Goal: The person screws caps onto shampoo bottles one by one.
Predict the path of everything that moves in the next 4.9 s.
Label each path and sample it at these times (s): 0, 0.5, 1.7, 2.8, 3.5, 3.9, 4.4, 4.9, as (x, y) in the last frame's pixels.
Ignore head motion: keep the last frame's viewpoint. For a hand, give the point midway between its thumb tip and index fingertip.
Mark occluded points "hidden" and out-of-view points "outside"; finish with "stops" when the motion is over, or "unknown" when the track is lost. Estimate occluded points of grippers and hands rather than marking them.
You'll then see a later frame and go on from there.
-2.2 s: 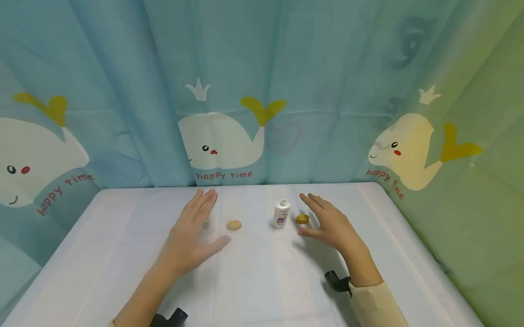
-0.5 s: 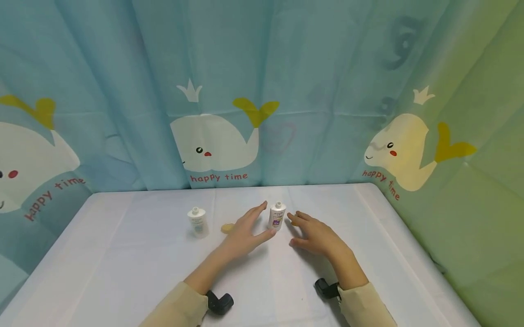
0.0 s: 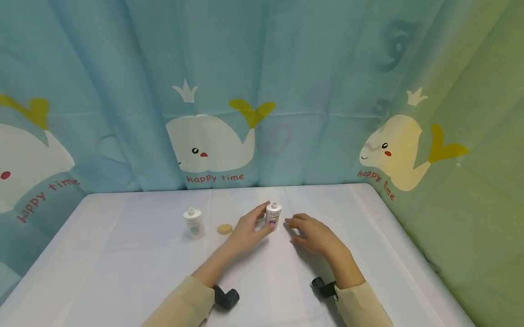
white shampoo bottle with purple label: (273, 215) (273, 217) (260, 224) (256, 227) (259, 232) stops
gold bottle cap: hidden (296, 225) (289, 223) (276, 213) (272, 216) (270, 218) stops
left hand: (271, 214) (274, 217) (261, 224) (257, 226) (262, 231) stops
right hand: (289, 231) (294, 231) (286, 223) (276, 213) (273, 216) (270, 218) stops

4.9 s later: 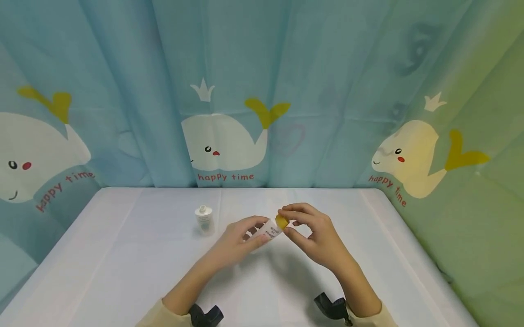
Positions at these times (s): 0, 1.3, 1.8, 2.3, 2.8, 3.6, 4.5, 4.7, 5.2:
white shampoo bottle with purple label: (269, 232) (268, 232) (269, 235) (268, 231) (268, 232) (266, 231) (266, 247) stops
gold bottle cap: (282, 222) (282, 220) (284, 225) (282, 219) (281, 221) (280, 218) (283, 233) stops
left hand: (271, 230) (270, 230) (274, 233) (271, 230) (271, 231) (270, 229) (274, 241) stops
right hand: (282, 222) (281, 223) (279, 226) (280, 222) (280, 225) (279, 222) (280, 236) stops

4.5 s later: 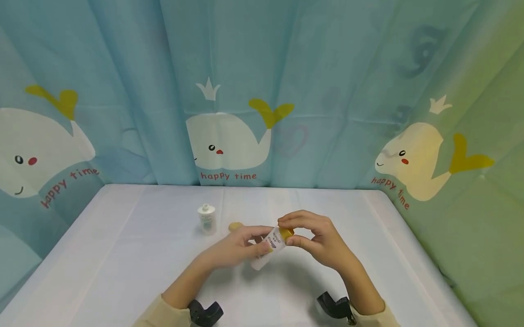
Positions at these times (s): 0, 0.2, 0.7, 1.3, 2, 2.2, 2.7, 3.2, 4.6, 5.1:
white shampoo bottle with purple label: (269, 247) (270, 247) (270, 247) (274, 240) (272, 233) (271, 227) (281, 219) (290, 217) (290, 222) (290, 222)
gold bottle cap: (287, 233) (287, 234) (287, 234) (289, 228) (286, 220) (280, 214) (283, 204) (294, 205) (293, 209) (293, 209)
left hand: (277, 241) (276, 243) (279, 244) (279, 239) (277, 232) (274, 225) (281, 214) (290, 213) (278, 210) (234, 198)
right hand: (283, 236) (283, 236) (284, 237) (284, 231) (282, 220) (284, 218) (283, 222) (293, 217) (308, 205) (288, 209)

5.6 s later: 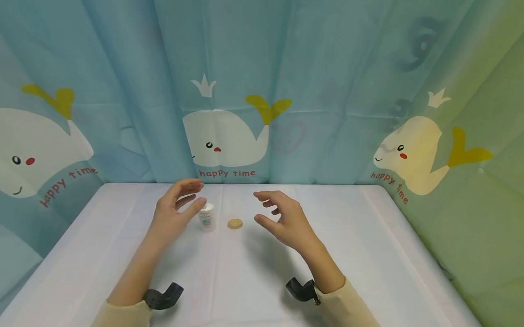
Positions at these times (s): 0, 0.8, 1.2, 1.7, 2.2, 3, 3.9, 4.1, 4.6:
white shampoo bottle with green label: (207, 217) (207, 217) (207, 217) (206, 215) (206, 215) (217, 217) (232, 224) stops
gold bottle cap: (235, 223) (235, 223) (235, 223) (235, 223) (233, 224) (241, 221) (247, 208) (243, 214) (243, 213)
left hand: (201, 191) (194, 198) (198, 205) (203, 214) (205, 216) (217, 219) (231, 226) stops
right hand: (255, 206) (233, 213) (230, 219) (231, 225) (231, 227) (240, 221) (248, 210) (242, 214) (241, 214)

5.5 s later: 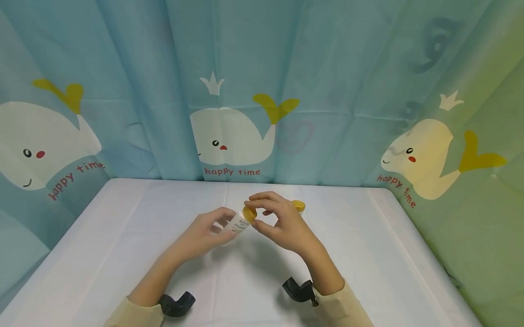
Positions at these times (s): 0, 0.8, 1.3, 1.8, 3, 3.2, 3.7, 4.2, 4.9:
white shampoo bottle with green label: (237, 225) (235, 225) (236, 224) (236, 225) (234, 224) (233, 237) (236, 237) (240, 232) (241, 224)
left hand: (237, 226) (237, 226) (236, 225) (237, 226) (236, 227) (237, 231) (241, 236) (246, 233) (242, 225)

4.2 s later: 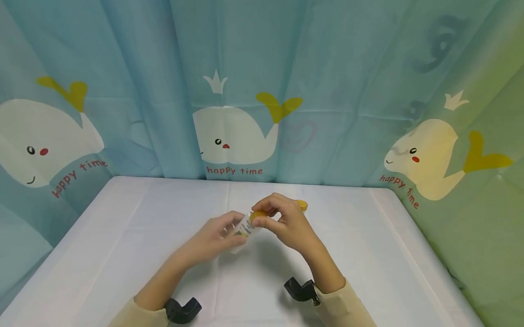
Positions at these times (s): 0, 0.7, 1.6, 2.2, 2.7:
white shampoo bottle with green label: (242, 232) (243, 223) (237, 214) (242, 217) (240, 220)
gold bottle cap: (258, 217) (257, 211) (242, 199) (244, 203) (241, 209)
left hand: (248, 232) (244, 224) (240, 214) (239, 213) (235, 215)

